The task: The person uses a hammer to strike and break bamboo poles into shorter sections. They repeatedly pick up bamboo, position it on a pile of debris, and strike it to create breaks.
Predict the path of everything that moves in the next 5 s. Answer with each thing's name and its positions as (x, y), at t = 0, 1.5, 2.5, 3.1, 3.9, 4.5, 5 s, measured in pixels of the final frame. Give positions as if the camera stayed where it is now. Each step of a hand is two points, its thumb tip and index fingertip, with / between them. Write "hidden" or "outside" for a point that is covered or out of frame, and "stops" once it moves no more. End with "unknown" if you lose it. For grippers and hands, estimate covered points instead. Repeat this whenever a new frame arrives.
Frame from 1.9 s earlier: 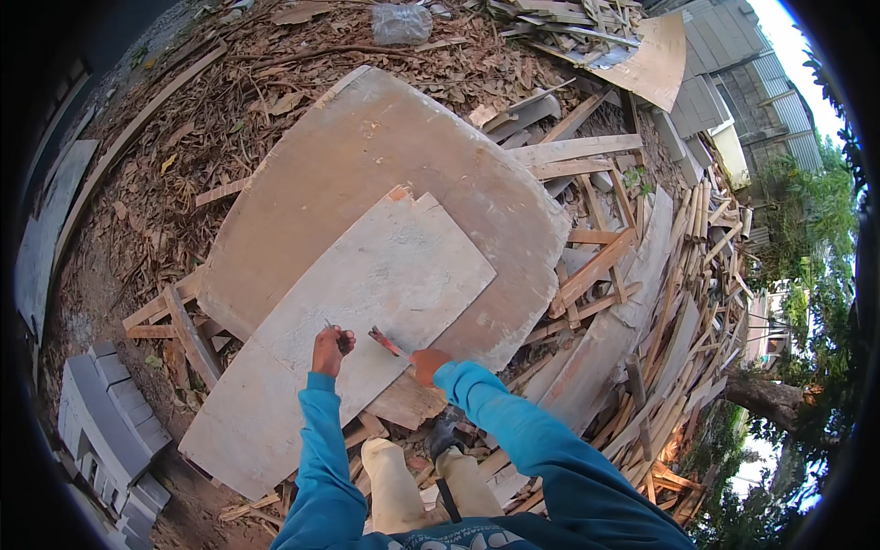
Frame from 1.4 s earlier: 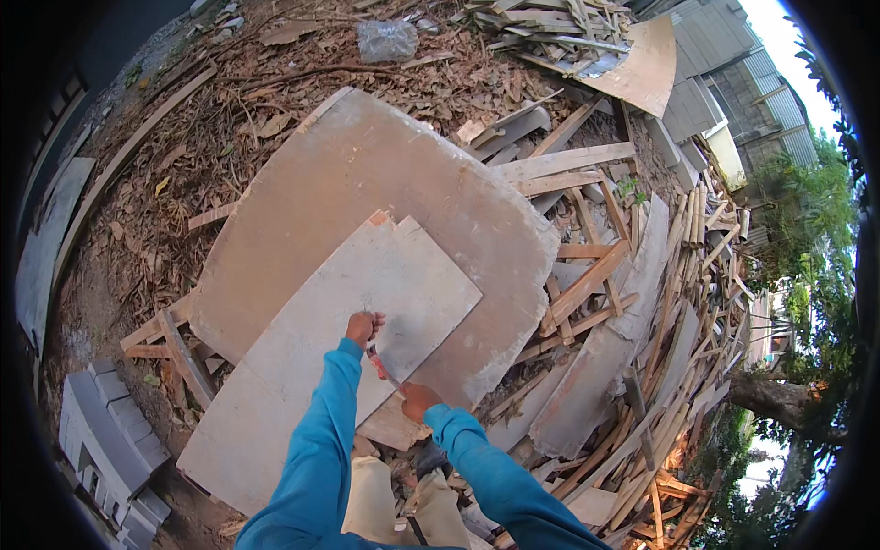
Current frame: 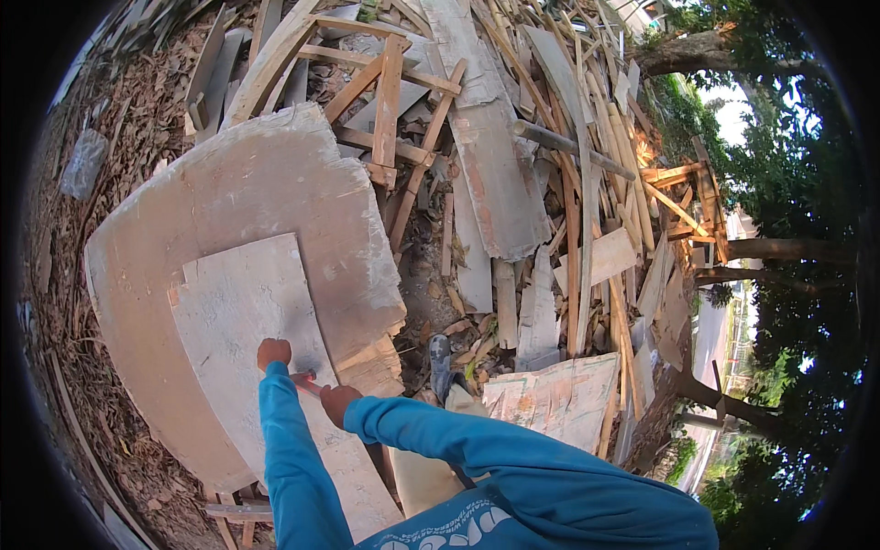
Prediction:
red claw hammer: (311, 385) (321, 374) (330, 352) (331, 342) (317, 342) (321, 331) (321, 334)
bunch of nails: hidden (271, 358) (291, 370) (312, 375) (309, 365) (263, 405) (243, 376)
left hand: (278, 341)/(275, 347) (268, 355)/(274, 359) (291, 368)/(296, 367) (308, 370)/(316, 369) (308, 364)/(311, 360) (265, 403)/(271, 398) (240, 371)/(247, 368)
right hand: (329, 404)/(329, 393) (354, 402)/(348, 392) (366, 370)/(363, 359) (367, 364)/(367, 355) (348, 359)/(352, 358) (360, 348)/(365, 339) (363, 353)/(364, 341)

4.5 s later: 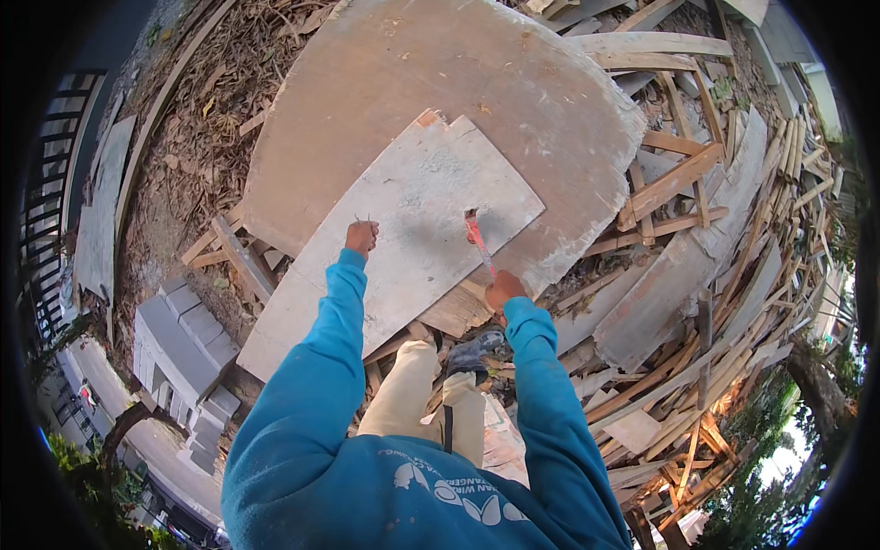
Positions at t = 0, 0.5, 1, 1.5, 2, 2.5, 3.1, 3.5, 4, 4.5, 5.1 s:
red claw hammer: (480, 245) (477, 246) (469, 239) (468, 231) (472, 242) (505, 371) (553, 441) (578, 420) (612, 388) (633, 367) (691, 334)
bunch of nails: (367, 223) (384, 191) (382, 187) (372, 137) (388, 328) (353, 334) hidden hidden hidden hidden hidden
left hand: (371, 224)/(379, 227) (388, 186)/(394, 191) (379, 184)/(387, 183) (384, 127)/(395, 127) (393, 311)/(399, 309) (358, 309)/(366, 304) (522, 324)/(519, 330) (427, 343)/(418, 359) (574, 242)/(559, 260) (566, 241)/(559, 259) (616, 209)/(616, 214)
right hand: (489, 288)/(496, 287) (486, 292)/(493, 287) (473, 282)/(477, 281) (467, 269)/(470, 269) (472, 282)/(475, 282) (497, 396)/(499, 397) (537, 449)/(537, 448) (527, 433)/(525, 437) (596, 398)/(590, 404) (623, 382)/(617, 387) (635, 361)/(628, 368)

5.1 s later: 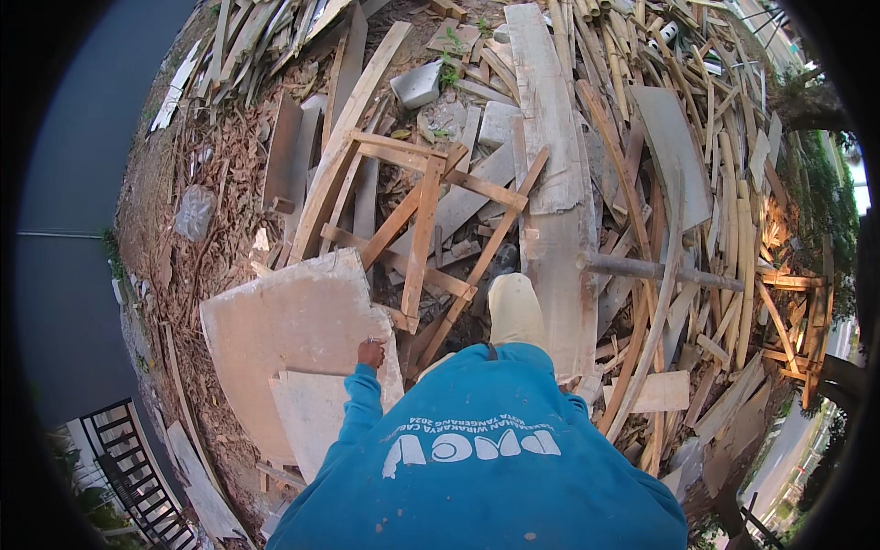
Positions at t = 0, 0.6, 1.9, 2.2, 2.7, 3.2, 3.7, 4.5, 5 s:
red claw hammer: (572, 328) (605, 245) (591, 45) (568, 2) (598, 77) (581, 37) (565, 7) (523, 26) outside
bunch of nails: hidden (466, 133) hidden hidden hidden hidden hidden outside outside
left hand: (379, 341)/(384, 343) (452, 113)/(471, 123) (427, 90)/(439, 100) (436, 42)/(442, 53) (419, 95)/(424, 97) (407, 9)/(411, 16) outside outside outside
right hand: (546, 387)/(550, 394) (603, 269)/(605, 274) (603, 53)/(609, 58) (580, 11)/(583, 14) (607, 80)/(616, 88) (571, 71)/(578, 81) (569, 11)/(572, 14) (516, 28)/(514, 32) (497, 1)/(498, 6)

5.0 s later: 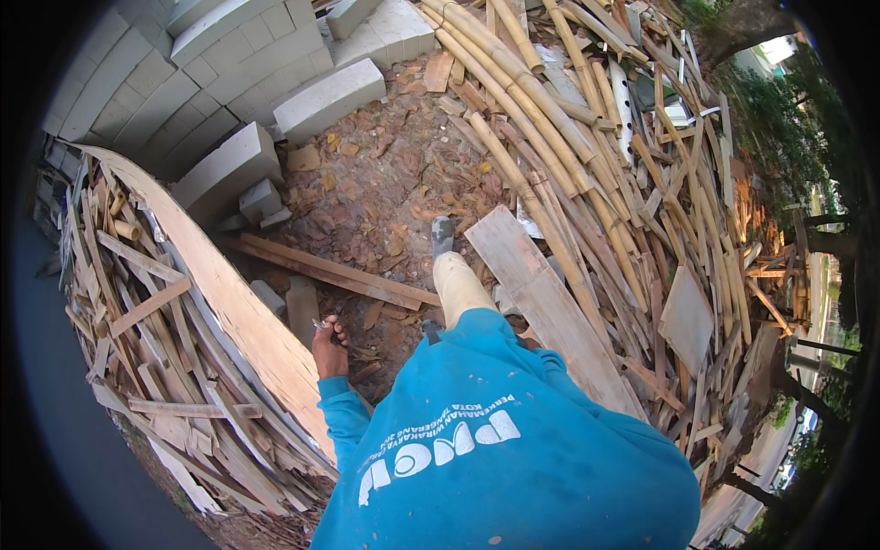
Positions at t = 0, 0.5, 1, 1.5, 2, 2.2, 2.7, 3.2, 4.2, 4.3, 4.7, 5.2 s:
red claw hammer: (533, 281) (492, 207) (465, 116) hidden hidden hidden hidden hidden (514, 91) (531, 84) (533, 68) (487, 30)
bunch of nails: (330, 329) (303, 211) (261, 89) (233, 2) (236, 5) (239, 5) (237, 7) outside stops
thick bamboo pole: (572, 52) (572, 52) (572, 52) (572, 52) (572, 52) (572, 52) (572, 52) (572, 52) (572, 52) (572, 52) (572, 52) outside
left hand: (326, 321)/(333, 319) (299, 207)/(305, 203) (264, 88)/(268, 86) (234, 6)/(232, 7) (237, 8)/(236, 7) (238, 9)/(236, 8) (238, 10)/(232, 10) outside (346, 38)/(343, 40) (335, 41)/(330, 46) (341, 43)/(336, 48) (415, 19)/(404, 27)
right hand: (533, 353)/(535, 356) (503, 218)/(508, 222) (471, 131)/(474, 137) (430, 136)/(433, 143) (410, 121)/(413, 129) (405, 109)/(407, 116) (396, 150)/(404, 165) (389, 158)/(393, 170) (502, 92)/(495, 94) (523, 85)/(515, 86) (532, 70)/(527, 66) (482, 32)/(475, 32)

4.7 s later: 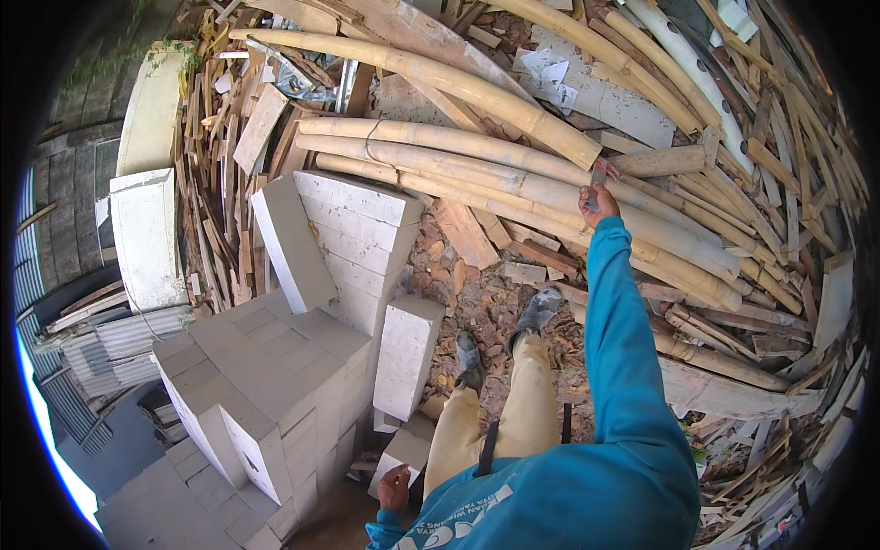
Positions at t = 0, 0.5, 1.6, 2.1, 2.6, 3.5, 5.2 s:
red claw hammer: (597, 181) (525, 298) (424, 415) (368, 410) (355, 385) (386, 363) (317, 350)
thick bamboo pole: (440, 76) (326, 123) (287, 157) (284, 199) (285, 207) (277, 213) (267, 260)
left hand: (406, 471)/(405, 467) (415, 362)/(406, 351) (393, 266)/(402, 270) (307, 306)/(344, 286) (307, 311)/(339, 290) (303, 321)/(336, 300) (310, 371)/(334, 352)
right hand: (596, 183)/(588, 188) (525, 317)/(514, 324) (437, 440)/(425, 436) (386, 475)/(399, 466) (377, 441)/(391, 434) (384, 391)/(397, 382) (351, 373)/(323, 355)

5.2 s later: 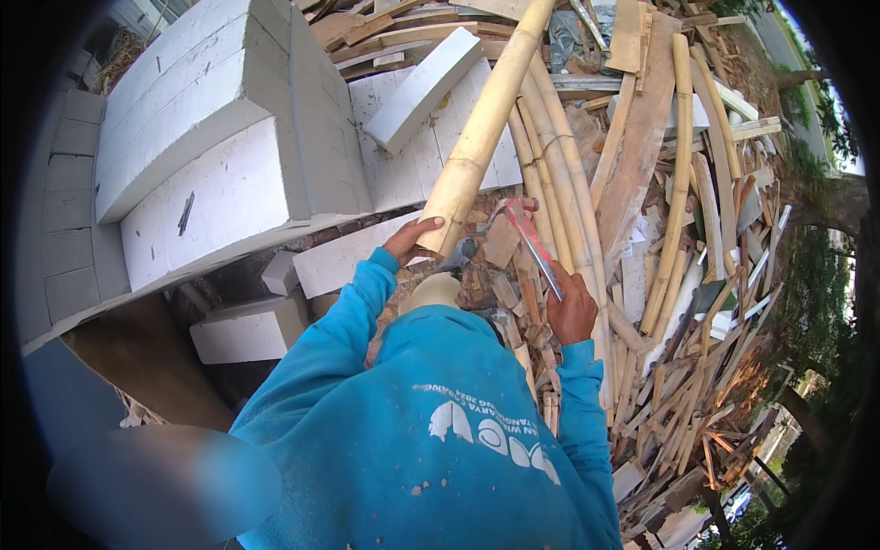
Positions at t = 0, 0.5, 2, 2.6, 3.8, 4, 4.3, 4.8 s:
red claw hammer: (533, 247) (505, 241) (410, 265) (416, 263) (408, 265) (431, 263) (445, 275) (466, 283)
thick bamboo pole: (492, 110) (497, 100) (413, 88) (372, 115) (415, 87) (443, 80) (478, 75) (496, 74)
left hand: (438, 223)/(443, 224) (442, 225)/(438, 221) (323, 217)/(295, 234) (305, 200)/(276, 215) (286, 178)/(282, 183) (310, 184)/(309, 189) (331, 214)/(329, 217) (356, 227)/(356, 231)
right hand: (556, 293)/(557, 265) (532, 290)/(530, 260) (429, 314)/(424, 290) (446, 321)/(437, 291) (425, 302)/(431, 301) (446, 307)/(452, 302) (448, 319)/(449, 311) (468, 327)/(471, 321)

